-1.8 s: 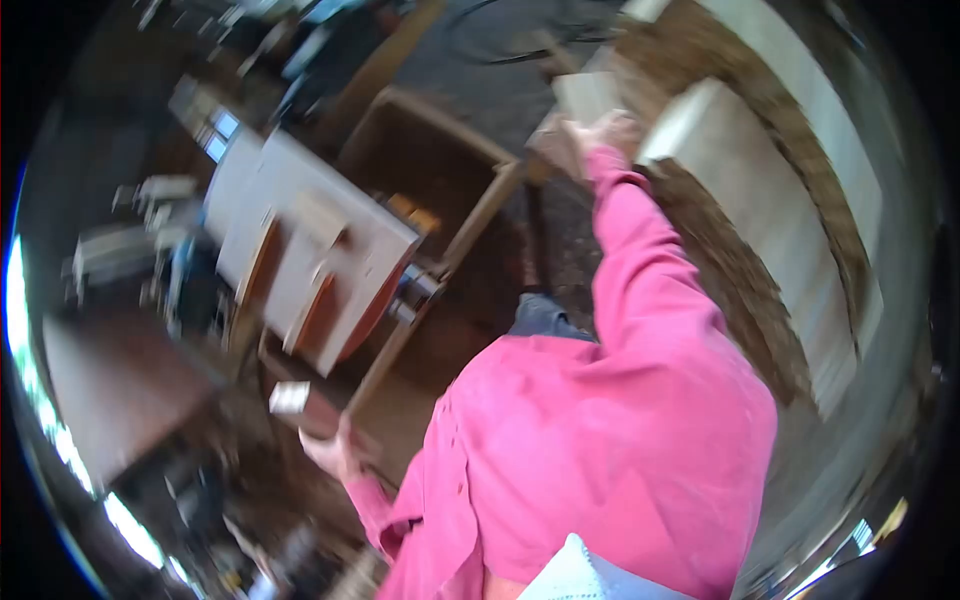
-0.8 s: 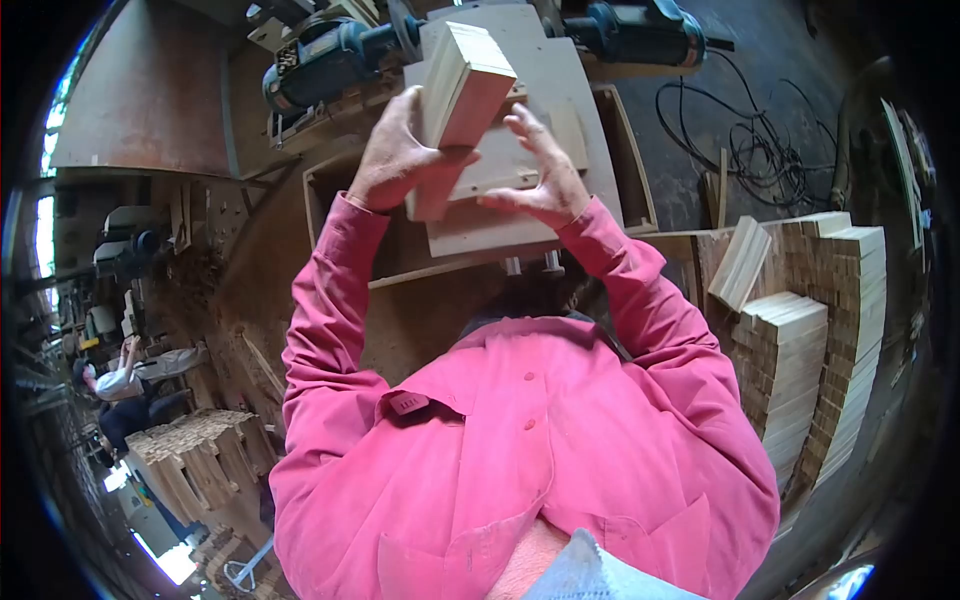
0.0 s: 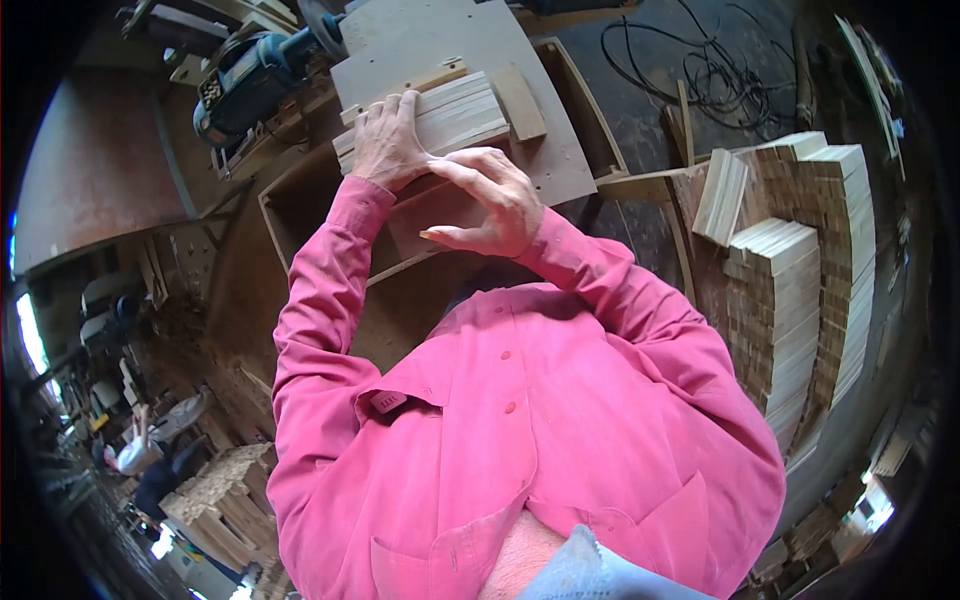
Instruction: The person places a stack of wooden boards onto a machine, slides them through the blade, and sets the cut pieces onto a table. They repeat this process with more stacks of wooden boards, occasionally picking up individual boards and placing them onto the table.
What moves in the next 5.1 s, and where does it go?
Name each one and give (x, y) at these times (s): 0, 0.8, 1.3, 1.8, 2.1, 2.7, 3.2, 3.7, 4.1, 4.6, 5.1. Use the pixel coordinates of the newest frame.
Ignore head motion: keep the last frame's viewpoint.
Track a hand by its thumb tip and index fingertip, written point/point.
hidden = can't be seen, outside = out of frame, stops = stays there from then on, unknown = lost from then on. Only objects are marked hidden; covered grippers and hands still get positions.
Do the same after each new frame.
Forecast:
short bundle of wooden boards: (427, 124) (431, 141) (430, 134) (428, 141) (416, 127) (371, 10) outside outside outside outside (377, 10)
sliding saw table with wooden guides: (458, 105) (458, 105) (458, 105) (452, 116) (445, 101) (398, 3) outside outside outside outside (410, 6)
left hand: (442, 153)/(414, 92) (327, 163)/(319, 145) (326, 161)/(353, 143) (316, 207)/(330, 184) (330, 340)/(336, 326) (455, 392)/(462, 399) (492, 415)/(492, 420) (495, 419)/(498, 420) (485, 400)/(485, 403) (470, 380)/(466, 386) (478, 383)/(467, 387)
right hand: (433, 230)/(436, 163) (385, 153)/(397, 101) (433, 205)/(410, 111) (419, 196)/(400, 118) (404, 175)/(390, 96) (359, 53)/outside (345, 15)/outside unknown

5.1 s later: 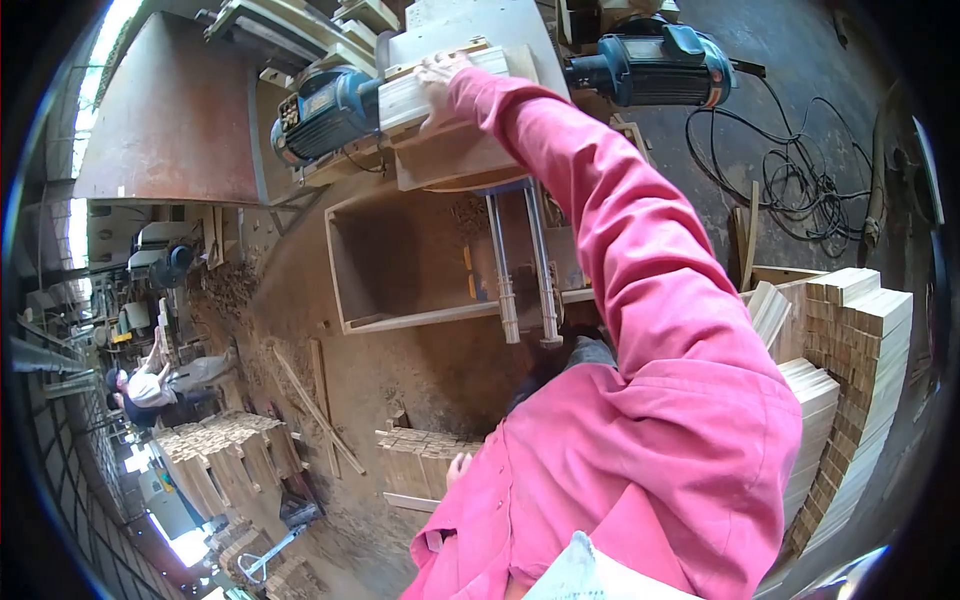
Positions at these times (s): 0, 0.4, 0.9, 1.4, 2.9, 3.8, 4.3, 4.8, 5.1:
short bundle of wooden boards: (766, 312) (766, 312) (766, 312) (766, 312) (765, 347) (782, 363) (781, 354) (808, 394) (829, 431)
short bundle of wooden boards: (441, 88) (414, 141) (512, 157) (629, 168) (772, 519) (716, 550) (727, 554) (810, 468) (805, 360)
sliding saw table with wooden guides: (474, 90) (495, 199) stops
left hand: (472, 447)/(463, 446) (452, 429)/(447, 424) (425, 457)/(423, 453) (455, 406)/(446, 398) (778, 371)/(765, 313) (792, 362)/(787, 345) (792, 356)/(779, 348) (802, 453)/(801, 436) (798, 356)/(794, 353)
right hand: (422, 135)/(422, 68) (420, 171)/(421, 116) (494, 166)/(521, 71) (683, 148)/(668, 106) (753, 521)/(774, 503) (717, 559)/(716, 554) (727, 555)/(727, 547) (815, 470)/(807, 459) (800, 444)/(799, 422)

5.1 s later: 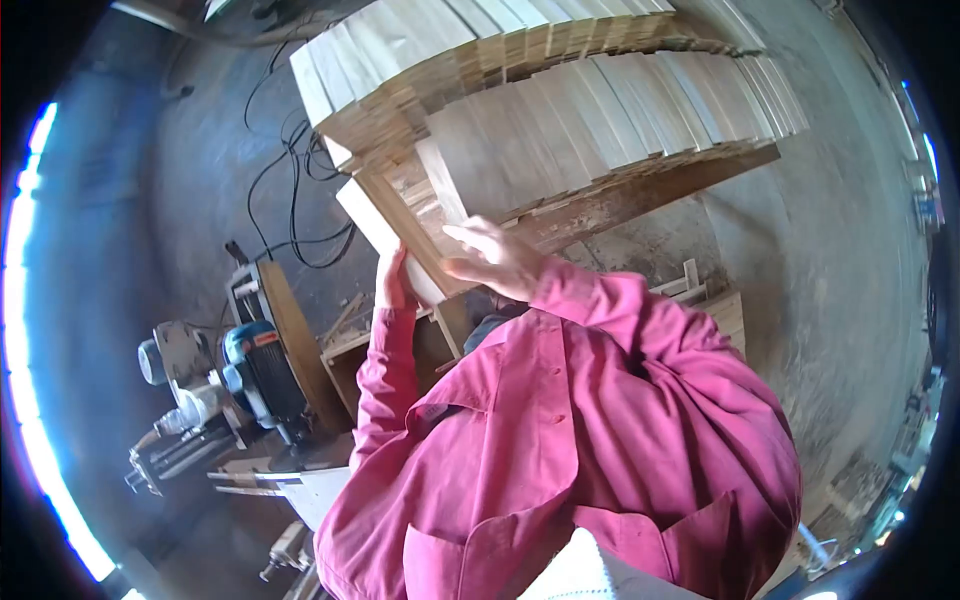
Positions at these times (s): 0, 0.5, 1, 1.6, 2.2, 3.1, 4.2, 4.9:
short bundle of wooden boards: (398, 237) (441, 172) (437, 182) stops
bundle of pale wooden boards: (701, 320) (701, 320) (701, 320) (701, 320) (701, 320) (701, 320) (699, 315) (716, 306)
left hand: (399, 246)/(407, 234) (445, 174)/(451, 168) (421, 179)/(406, 161) (703, 328)/(711, 308) (672, 378)/(681, 359) (678, 377)/(675, 354) (704, 315)/(694, 309) (724, 303)/(714, 297)
right hand: (451, 269)/(455, 223) (625, 300)/(626, 313) (634, 350)/(626, 362) (662, 456)/(641, 459) (566, 461)/(547, 461) (589, 485)/(568, 479) (606, 443)/(593, 439) (619, 451)/(607, 444)

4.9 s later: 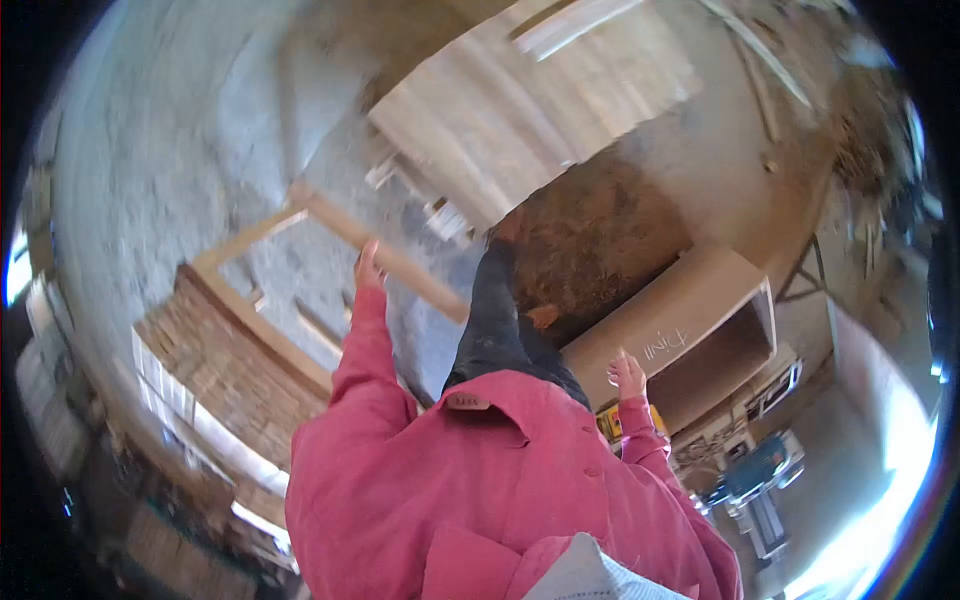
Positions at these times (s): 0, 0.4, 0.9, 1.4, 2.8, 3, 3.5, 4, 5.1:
bundle of pale wooden boards: (382, 255) (537, 280) (771, 488) (742, 530) (691, 490) (691, 486) (692, 487) (696, 482) (701, 519)
left hand: (371, 241)/(376, 239) (520, 268)/(517, 237) (756, 496)/(759, 472) (826, 481)/(805, 481) (768, 480)/(767, 463) (767, 467)/(769, 452) (761, 474)/(764, 462) (762, 473)/(769, 462) (744, 497)/(769, 487)
right hand: (622, 351)/(616, 351) (633, 424)/(656, 389) (714, 514)/(746, 492) (718, 527)/(733, 540) (686, 519)/(685, 531) (685, 520)/(685, 532) (681, 522)/(684, 532) (684, 517)/(686, 531) (677, 517)/(680, 538)

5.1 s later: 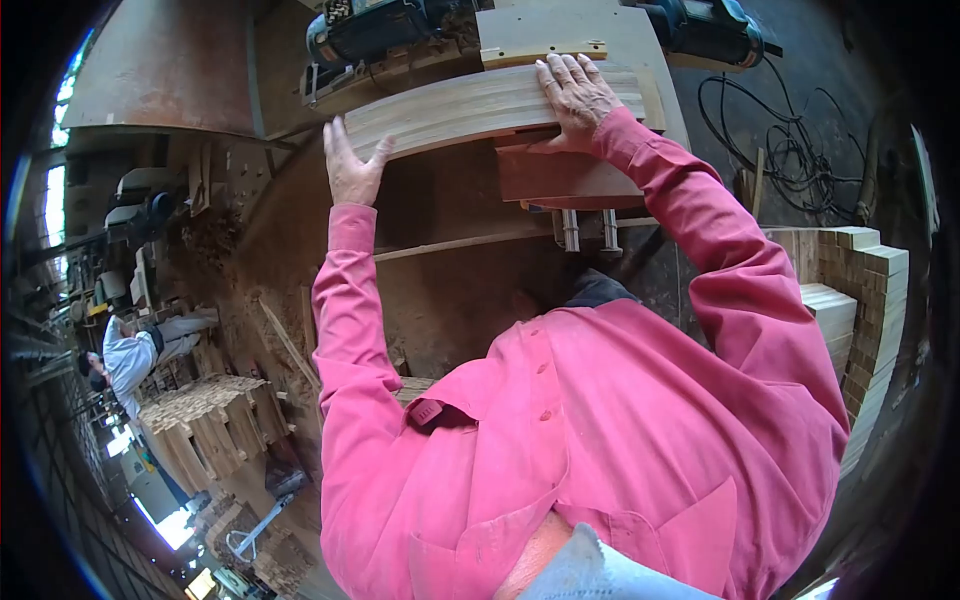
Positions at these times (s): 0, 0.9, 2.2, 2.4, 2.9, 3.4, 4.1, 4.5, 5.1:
bundle of pale wooden boards: (487, 108) (482, 1) outside outside (557, 55) (615, 55) (780, 249) stops
short bundle of wooden boards: hidden hidden (409, 220) (416, 286) (403, 345) (452, 334) (514, 268) (541, 161) (538, 94)
sliding saw table with wooden guides: (578, 97) (555, 7) outside (558, 2) (574, 60) (579, 100) stops
left hand: (389, 137)/(334, 122) (428, 42)/outside (435, 230)/(385, 206) (441, 292)/(392, 275) (429, 351)/(376, 332) (479, 337)/(420, 313) (546, 281)/(486, 237) (554, 207)/(516, 134) (515, 91)/(495, 45)
right hand: (538, 142)/(543, 61) (516, 25)/outside (512, 1)/outside (516, 28)/outside (525, 92)/(533, 27) (615, 91)/(637, 32) (759, 252)/(796, 260) (771, 199)/(805, 194) (563, 126)/(557, 53)

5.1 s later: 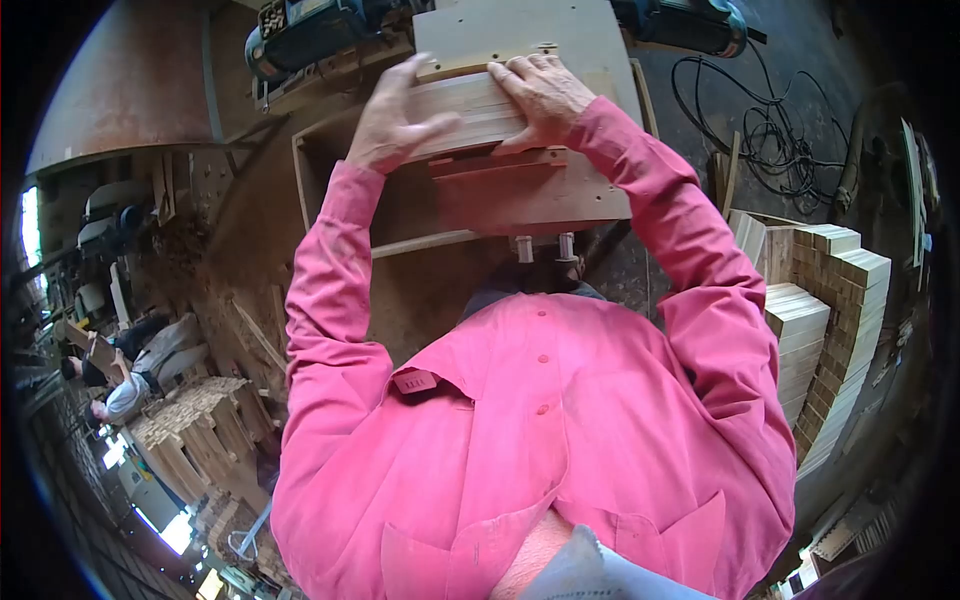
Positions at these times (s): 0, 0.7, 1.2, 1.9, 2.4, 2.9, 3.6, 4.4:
short bundle of wooden boards: (473, 114) (488, 113) (504, 110) (502, 121) (483, 36) outside outside (500, 65)
sliding saw table with wooden guides: (522, 117) (522, 117) (522, 117) (525, 105) (513, 31) outside outside (525, 67)
left hand: (445, 116)/(424, 60) (410, 107)/(405, 86) (419, 131)/(418, 120) (385, 258)/(380, 249) (447, 350)/(440, 352) (455, 347)/(447, 348) (495, 395)/(482, 394) (447, 334)/(442, 322)
right hand: (502, 148)/(496, 63) (511, 163)/(504, 65) (505, 176)/(504, 79) (501, 164)/(510, 78) (486, 76)/(488, 2) outside outside (511, 107)/(508, 39)

